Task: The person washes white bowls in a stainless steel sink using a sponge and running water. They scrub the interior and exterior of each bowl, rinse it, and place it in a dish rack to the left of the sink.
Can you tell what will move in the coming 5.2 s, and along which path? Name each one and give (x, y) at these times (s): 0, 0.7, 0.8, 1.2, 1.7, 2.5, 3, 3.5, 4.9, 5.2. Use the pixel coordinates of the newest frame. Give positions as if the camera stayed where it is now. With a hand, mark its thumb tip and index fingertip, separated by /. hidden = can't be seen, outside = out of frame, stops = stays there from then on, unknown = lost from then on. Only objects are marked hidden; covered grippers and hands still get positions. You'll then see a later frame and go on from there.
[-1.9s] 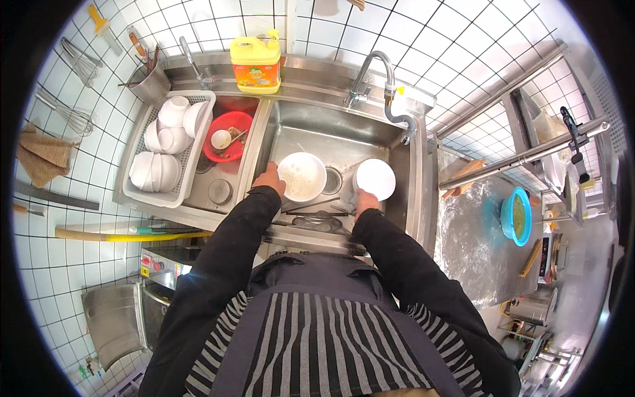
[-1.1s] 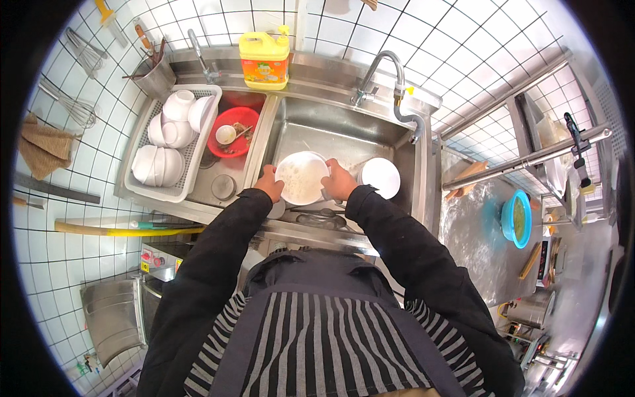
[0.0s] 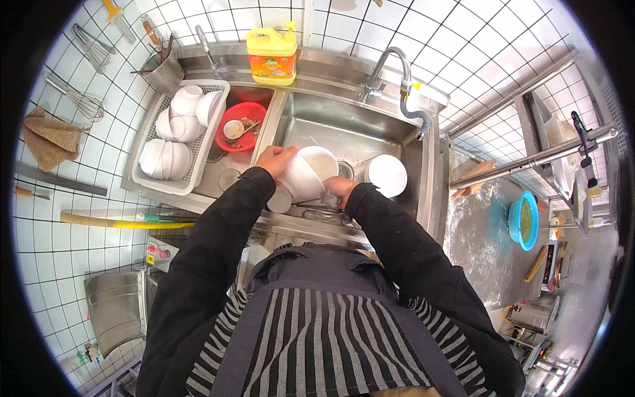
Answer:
white bowl: (301, 178) (299, 166) (299, 162) (301, 162) (304, 169) (301, 171) (310, 170) stops
gray scouring cloth: hidden (313, 161) (309, 157) (319, 155) (318, 172) (319, 184) (310, 183) hidden hidden (325, 183)
left hand: (294, 147)/(284, 153) (286, 174)/(275, 156) (287, 173)/(276, 154) (288, 163)/(284, 145) (286, 163)/(288, 152) (291, 171)/(286, 164) (286, 168)/(289, 162) (289, 175)/(287, 170) (293, 176)/(296, 172) (294, 176)/(303, 172)
right hand: (317, 184)/(315, 186) (318, 158)/(319, 152) (305, 182)/(306, 161) (323, 190)/(315, 171) (317, 203)/(311, 190) (318, 200)/(310, 194) (316, 210)/(311, 200) (312, 208)/(303, 200) (321, 206)/(315, 199) (322, 207)/(318, 202)

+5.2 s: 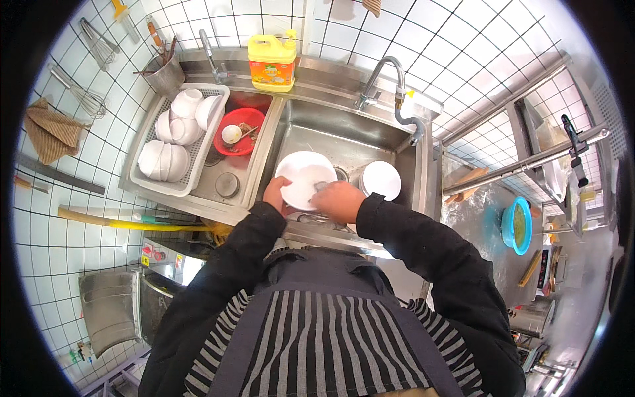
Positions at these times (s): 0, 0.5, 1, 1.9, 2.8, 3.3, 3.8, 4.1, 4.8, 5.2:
white bowl: (305, 180) (314, 172) (313, 176) (309, 189) (302, 167) (302, 162) (295, 157) (286, 153) (308, 164) (310, 184)
gray scouring cloth: (320, 188) hidden hidden (322, 194) (315, 157) (295, 166) hidden hidden hidden hidden
left hand: (291, 180)/(299, 177) (293, 176)/(296, 172) (292, 178)/(299, 175) (292, 187)/(299, 184) (298, 184)/(306, 180) (297, 178)/(304, 179) (300, 162)/(306, 159) (286, 162)/(277, 154) (305, 180)/(297, 165) (292, 171)/(300, 145)
right hand: (317, 210)/(314, 206) (317, 206)/(314, 198) (315, 212)/(311, 207) (327, 223)/(312, 205) (312, 172)/(318, 144) (303, 197)/(294, 162) (301, 175)/(309, 146) (296, 171)/(316, 141) (329, 147)/(327, 137) (319, 165)/(309, 151)

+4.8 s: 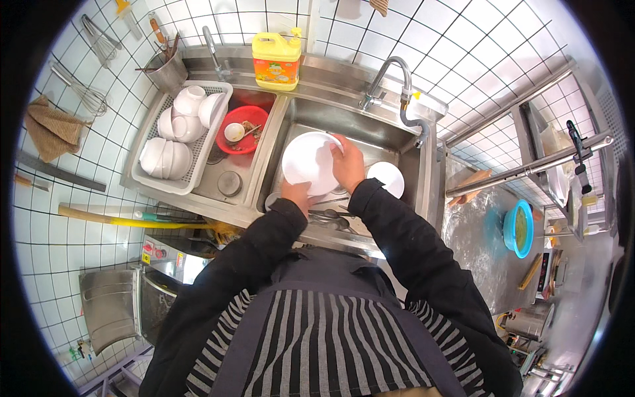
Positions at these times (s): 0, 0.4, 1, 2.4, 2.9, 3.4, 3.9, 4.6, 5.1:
white bowl: (312, 164) (313, 184) (310, 171) (319, 179) (319, 161) (350, 172) (383, 175) stops
white bowl: (317, 165) (317, 165) (317, 165) (317, 165) (317, 165) (317, 165) (317, 174) (317, 174) (314, 180)
left hand: (309, 180)/(300, 165) (295, 171)/(304, 145) (290, 177)/(291, 159) (301, 180)/(296, 159) (307, 162)/(300, 155) (318, 169)/(312, 168) (291, 185)/(281, 173) (292, 182)/(282, 168) (291, 179)/(282, 177)
right hand: (333, 147)/(331, 137) (323, 166)/(313, 151) (332, 163)/(334, 150) (337, 165)/(330, 150) (331, 201)/(319, 185) (357, 202)/(359, 197) (374, 196)/(380, 193) (331, 184)/(337, 173) (327, 191)/(327, 191)

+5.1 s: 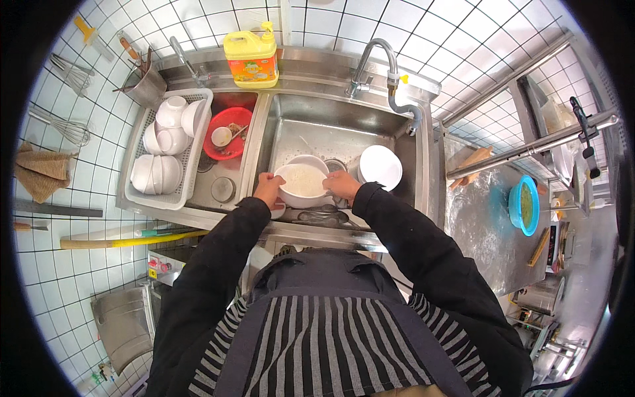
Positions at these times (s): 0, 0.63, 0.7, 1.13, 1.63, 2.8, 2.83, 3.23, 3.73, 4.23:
white bowl: (301, 185) (300, 191) (297, 189) (272, 163) (279, 179) (305, 179) (304, 179) (302, 176) (308, 181) (303, 183)
gray scouring cloth: hidden hidden hidden (302, 181) (308, 162) hidden hidden hidden hidden (304, 205)
left hand: (283, 179)/(275, 177) (281, 171)/(289, 185) (277, 171)/(285, 183) (264, 176)/(254, 163) (280, 197)/(253, 178) (293, 184)/(282, 172) (292, 185)/(282, 173) (289, 179)/(284, 178) (294, 187)/(289, 184) (290, 183)/(294, 180)
right hand: (322, 187)/(322, 187) (324, 174)/(326, 187) (329, 168)/(328, 176) (307, 189)/(303, 184) (313, 164)/(315, 164) (324, 214)/(303, 199) (326, 216)/(306, 201) (302, 203)/(296, 197) (312, 213)/(307, 208) (306, 213)/(304, 205)

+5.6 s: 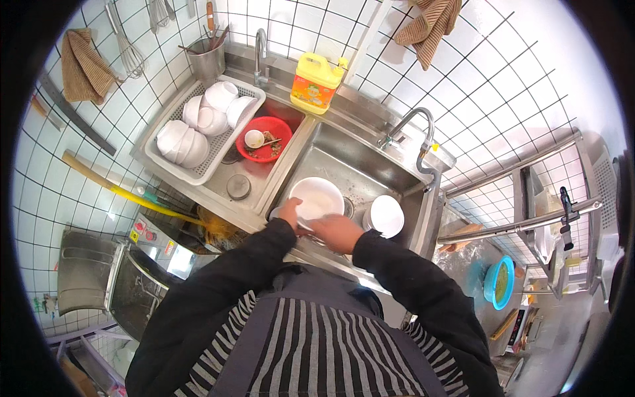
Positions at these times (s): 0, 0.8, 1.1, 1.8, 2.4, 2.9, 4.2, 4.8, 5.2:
white bowl: (316, 202) (316, 203) (314, 203) (312, 205) (318, 216) (315, 196) (332, 190) (382, 213) (383, 214)
gray scouring cloth: (307, 224) (315, 223) (307, 222) (305, 226) (327, 200) hidden (348, 232) (388, 250) (382, 260)
left hand: (300, 200)/(307, 203) (310, 202)/(311, 200) (299, 198)/(307, 200) (295, 196)/(299, 194) (307, 204)/(309, 197) (301, 191)/(298, 184) (316, 206)/(319, 178) (363, 212)/(357, 204) (365, 211)/(356, 201)
right hand: (321, 236)/(316, 230) (318, 233)/(315, 227) (315, 234)/(311, 227) (316, 245)/(312, 229) (334, 232)/(324, 211) (318, 241)/(310, 216) (352, 238)/(346, 228) (388, 253)/(390, 247) (384, 261)/(385, 255)

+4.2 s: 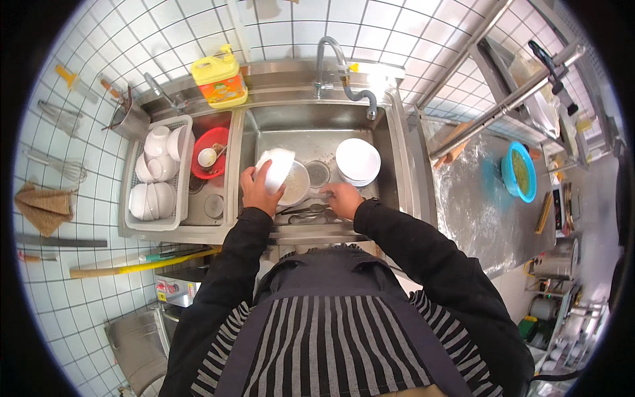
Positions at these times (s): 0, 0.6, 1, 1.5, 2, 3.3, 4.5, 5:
white bowl: (275, 170) (349, 161) (355, 159) stops
white bowl: (294, 185) (294, 185) (294, 185) (286, 182) (287, 183) (279, 185) stops
gray scouring cloth: (325, 196) (374, 194) (374, 206) hidden hidden hidden (279, 184) (279, 185)
left hand: (281, 188)/(267, 162) (332, 168)/(326, 163) (339, 164)/(327, 159) (265, 193)/(252, 184) (270, 195)/(263, 186) (258, 192)/(263, 188) (274, 208)/(277, 199) (279, 210)/(279, 194)
right hand: (332, 199)/(322, 192) (376, 197)/(375, 190) (377, 206)/(375, 200) (301, 190)/(310, 189) (306, 186)/(313, 174) (299, 182)/(301, 169) (289, 217)/(285, 206) (292, 212)/(287, 203)

